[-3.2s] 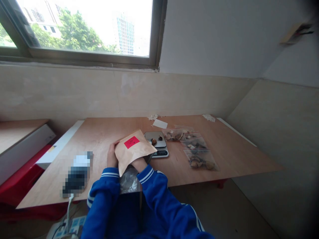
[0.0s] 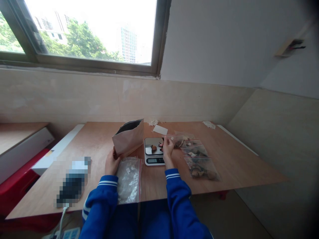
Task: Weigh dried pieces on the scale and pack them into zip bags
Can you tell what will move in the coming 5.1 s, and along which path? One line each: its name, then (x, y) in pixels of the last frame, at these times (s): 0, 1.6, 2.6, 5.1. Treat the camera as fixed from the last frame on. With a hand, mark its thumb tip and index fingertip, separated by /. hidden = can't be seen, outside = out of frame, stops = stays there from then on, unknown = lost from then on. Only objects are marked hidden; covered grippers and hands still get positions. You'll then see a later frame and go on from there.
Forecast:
kraft paper pouch with red label: (129, 138) (129, 138) (129, 138) (132, 148)
handful of dark dried pieces: (162, 142) (160, 140) (164, 151) (160, 146)
right hand: (166, 136)/(163, 141) (162, 134)/(160, 137) (163, 153)/(164, 149) unknown

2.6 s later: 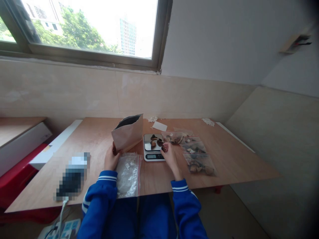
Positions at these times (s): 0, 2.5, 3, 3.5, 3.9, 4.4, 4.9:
kraft paper pouch with red label: (128, 133) (131, 143) (130, 144) (130, 145) (131, 141) (131, 136) (131, 136)
tan and brown dried piece: hidden hidden hidden hidden (144, 142) (150, 147) (148, 145)

